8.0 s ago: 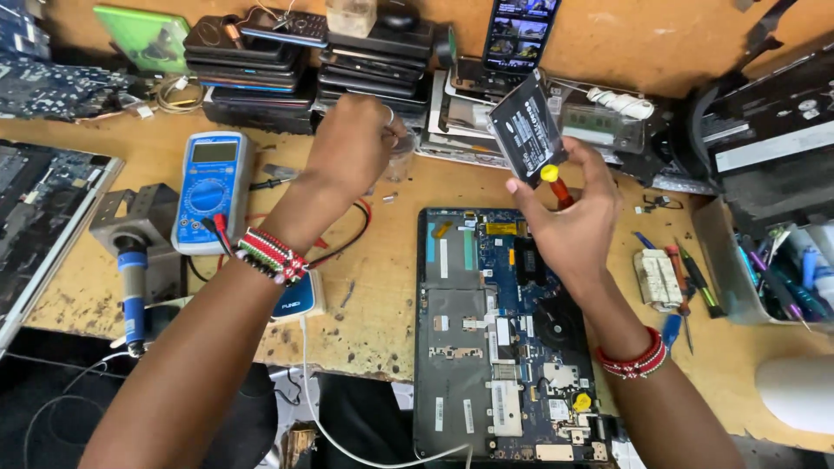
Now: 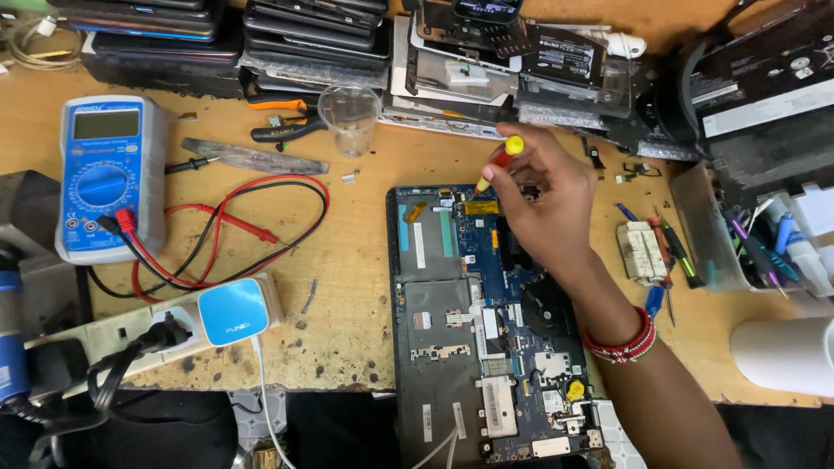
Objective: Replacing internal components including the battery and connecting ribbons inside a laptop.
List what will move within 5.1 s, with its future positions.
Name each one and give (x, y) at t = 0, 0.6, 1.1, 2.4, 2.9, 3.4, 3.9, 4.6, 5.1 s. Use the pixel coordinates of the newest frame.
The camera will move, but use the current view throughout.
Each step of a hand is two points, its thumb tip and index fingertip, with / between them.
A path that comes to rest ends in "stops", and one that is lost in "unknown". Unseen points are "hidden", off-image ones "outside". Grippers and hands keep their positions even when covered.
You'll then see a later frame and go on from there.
red and yellow screwdriver: (498, 164) (493, 170) (492, 175) (478, 179) (471, 189) (464, 193) (467, 185) (473, 172) (483, 175)
right hand: (488, 169)/(498, 129) (483, 173)/(494, 132) (479, 177)/(493, 141) (469, 178)/(467, 148) (477, 189)/(457, 167) (464, 190)/(501, 201) (471, 204)/(461, 200) (469, 176)/(458, 137) (474, 176)/(470, 148)

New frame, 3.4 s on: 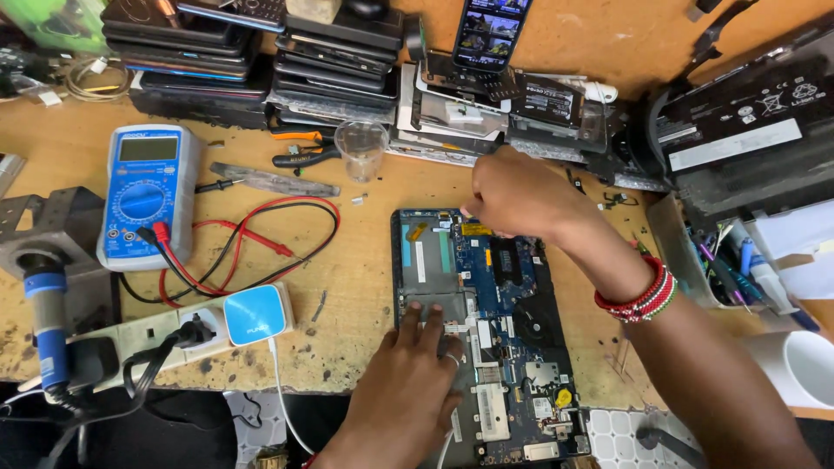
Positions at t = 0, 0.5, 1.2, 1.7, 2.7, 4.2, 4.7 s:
red and yellow screwdriver: (467, 211) (470, 203) (475, 192) (484, 194) (482, 192) (506, 213) (499, 201)
left hand: (451, 405)/(448, 347) (448, 407)/(446, 349) (452, 400)/(453, 338) (452, 393)/(453, 333) stops
right hand: (467, 208)/(500, 218) (473, 220)/(464, 217) (471, 195)/(462, 161) (476, 195)/(473, 170) (481, 192)/(476, 161) (491, 202)/(492, 183) (502, 214)/(492, 206)

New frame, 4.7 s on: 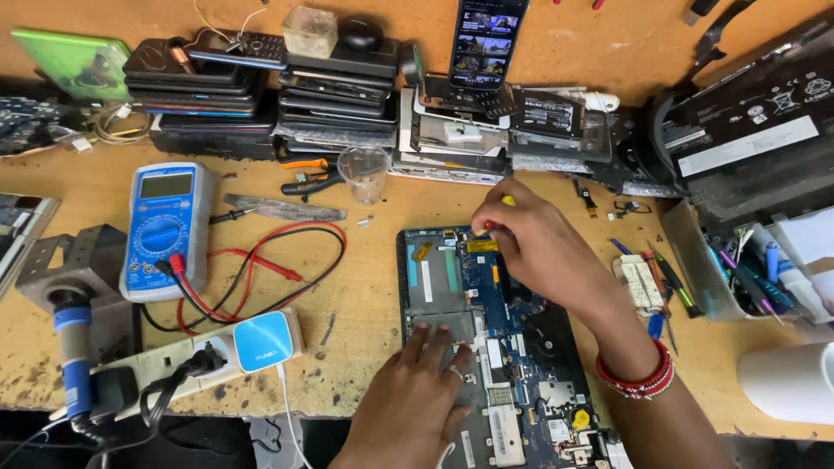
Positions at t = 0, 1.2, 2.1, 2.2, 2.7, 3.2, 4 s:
red and yellow screwdriver: (493, 220) (503, 231) (521, 216) (545, 191) (559, 200) (557, 199) (541, 190)
left hand: (461, 416)/(461, 351) (456, 392)/(452, 343) (424, 335)/(418, 332) (430, 348)/(423, 341) (428, 372)/(435, 351) (415, 374)/(430, 359) (422, 377)/(431, 371)
right hand: (496, 232)/(485, 225) (500, 243)/(492, 233) (516, 227)/(515, 217) (537, 203)/(541, 178) (555, 201)/(559, 179) (553, 202)/(556, 182) (540, 194)/(537, 155)

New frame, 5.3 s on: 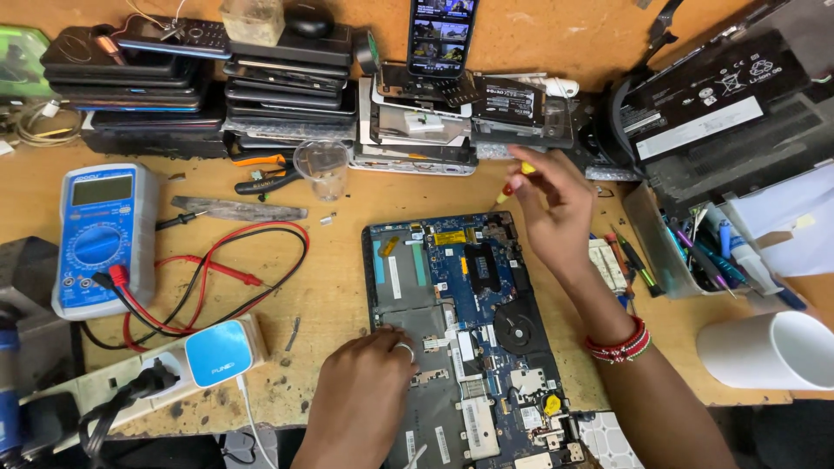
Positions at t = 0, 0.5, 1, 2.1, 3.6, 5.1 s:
red and yellow screwdriver: (512, 185) (510, 187) (511, 190) (517, 185) (530, 215) (532, 216)
left hand: (401, 374)/(405, 369) (410, 374)/(406, 364) (407, 372)/(404, 369) (383, 375)/(402, 355) (423, 349)/(421, 341) (410, 365)/(410, 357)
right hand: (511, 179)/(509, 153) (511, 189)/(505, 157) (505, 193)/(504, 165) (522, 187)/(518, 150) (533, 201)/(531, 190) (538, 202)/(530, 199)

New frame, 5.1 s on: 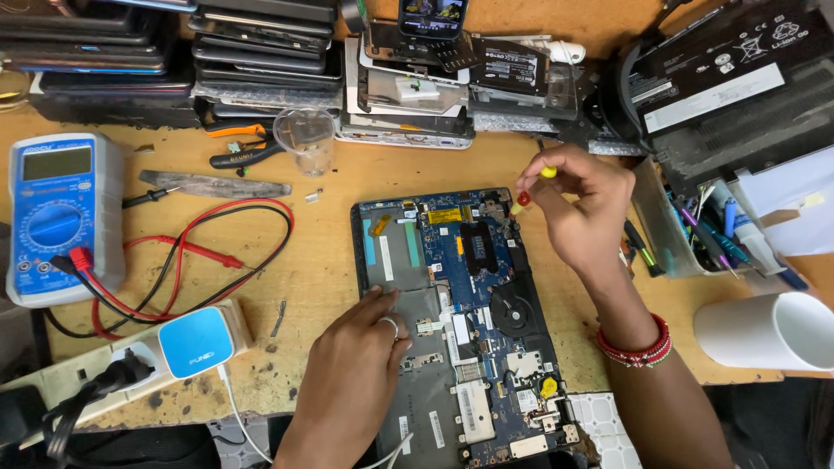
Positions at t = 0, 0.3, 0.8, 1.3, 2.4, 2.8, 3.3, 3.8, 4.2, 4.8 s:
red and yellow screwdriver: (529, 193) (529, 193) (512, 187) (499, 188) (497, 195) (490, 188) (496, 198) stops
opened laptop with exposed blue motherboard: (457, 324) (457, 324) (438, 317) stops
left hand: (398, 348)/(398, 340) (395, 344)/(392, 330) (380, 331)/(375, 329) (384, 336)/(379, 327) (384, 340)/(379, 337) (385, 341)/(383, 333) (358, 358)/(358, 341) (231, 375)/(223, 369) (231, 361)/(227, 364) (232, 373)/(230, 364)
right hand: (535, 177)/(528, 174) (520, 190)/(528, 180) (499, 185)/(505, 165) (502, 186)/(486, 155) (485, 196)/(480, 170) (489, 194)/(482, 164) (495, 195)/(495, 173) (498, 191)/(486, 180) stops

